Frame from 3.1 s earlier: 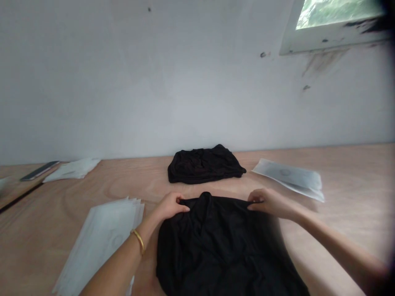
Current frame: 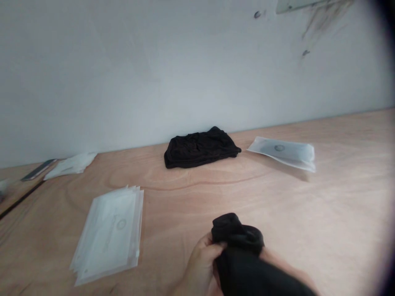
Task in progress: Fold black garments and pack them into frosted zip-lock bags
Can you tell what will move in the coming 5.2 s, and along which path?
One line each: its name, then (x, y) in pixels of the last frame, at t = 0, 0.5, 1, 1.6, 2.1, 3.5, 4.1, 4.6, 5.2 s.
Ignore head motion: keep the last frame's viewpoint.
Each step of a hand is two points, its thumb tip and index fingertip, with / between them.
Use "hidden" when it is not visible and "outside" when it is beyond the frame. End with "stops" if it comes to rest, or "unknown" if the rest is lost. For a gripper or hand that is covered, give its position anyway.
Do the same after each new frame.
black garment: (247, 259) (238, 247) (231, 238) (230, 261) hidden hidden hidden hidden hidden
black garment: (201, 147) (201, 147) (201, 147) (201, 147) (201, 147) (201, 147) (198, 144) (211, 202) (214, 232)
frosted zip-lock bag: (112, 233) (112, 233) (165, 239) (189, 250) (195, 232) (233, 205) (284, 156) stops
left hand: (232, 243)/(238, 234) (167, 222)/(162, 221) (184, 241)/(186, 247) (213, 258)/(220, 269) (225, 265)/(226, 264) (194, 202)/(201, 188) (178, 159)/(181, 160) (168, 210)/(174, 203) (168, 226)/(178, 225)

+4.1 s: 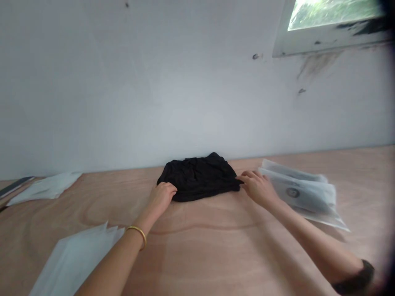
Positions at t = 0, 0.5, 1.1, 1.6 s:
black garment: (199, 177) (220, 278) outside outside
left hand: (175, 190)/(179, 192) (155, 278)/(165, 265) outside (162, 276)/(164, 282)
right hand: (242, 183)/(241, 176) (273, 250)/(265, 239) (281, 293)/(267, 281) (277, 269)/(270, 270)

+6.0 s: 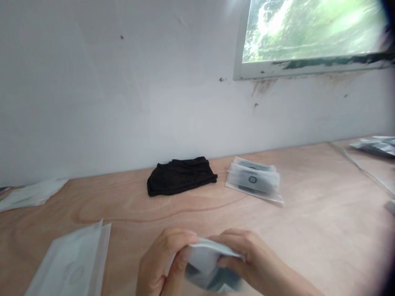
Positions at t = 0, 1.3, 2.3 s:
black garment: (180, 177) (180, 177) (201, 264)
frosted zip-lock bag: (213, 263) (269, 199) (269, 199)
right hand: (226, 258)/(210, 235) (240, 224)/(234, 219) (220, 216)/(217, 208)

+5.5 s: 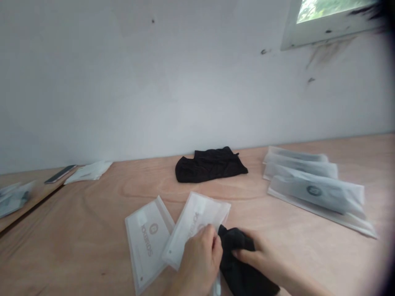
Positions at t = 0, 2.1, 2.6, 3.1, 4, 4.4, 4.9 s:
black garment: (210, 166) (210, 166) (210, 166) (220, 202) (227, 223) (230, 229) (216, 219)
frosted zip-lock bag: (196, 229) (340, 206) stops
right hand: (234, 251)/(227, 239) (327, 218)/(324, 202) (249, 175)/(238, 169) (272, 212)/(266, 213) (251, 196)/(245, 192) (268, 208)/(262, 211) (263, 211)/(249, 205)

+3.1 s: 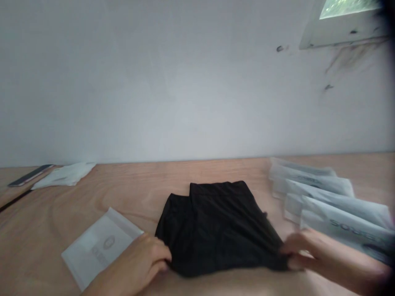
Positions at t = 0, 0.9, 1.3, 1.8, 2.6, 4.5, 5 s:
black garment: (219, 230) (227, 262) (233, 276) (214, 255) (249, 246) outside outside
frosted zip-lock bag: (102, 248) (102, 248) (102, 248) (102, 248) (102, 248) outside outside
left hand: (168, 257)/(174, 259) (191, 221)/(191, 206) (169, 238)/(171, 242) outside/(179, 278) (237, 248)/(223, 220) (210, 274)/(214, 292) outside
right hand: (284, 247)/(276, 248) (258, 224)/(250, 216) (281, 245)/(273, 248) (274, 246)/(256, 236) unknown

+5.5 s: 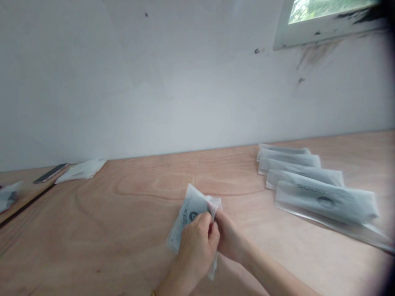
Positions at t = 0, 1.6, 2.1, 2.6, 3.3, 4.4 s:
frosted zip-lock bag: (194, 224) (306, 197) (291, 166) (275, 192) (269, 192) (198, 264)

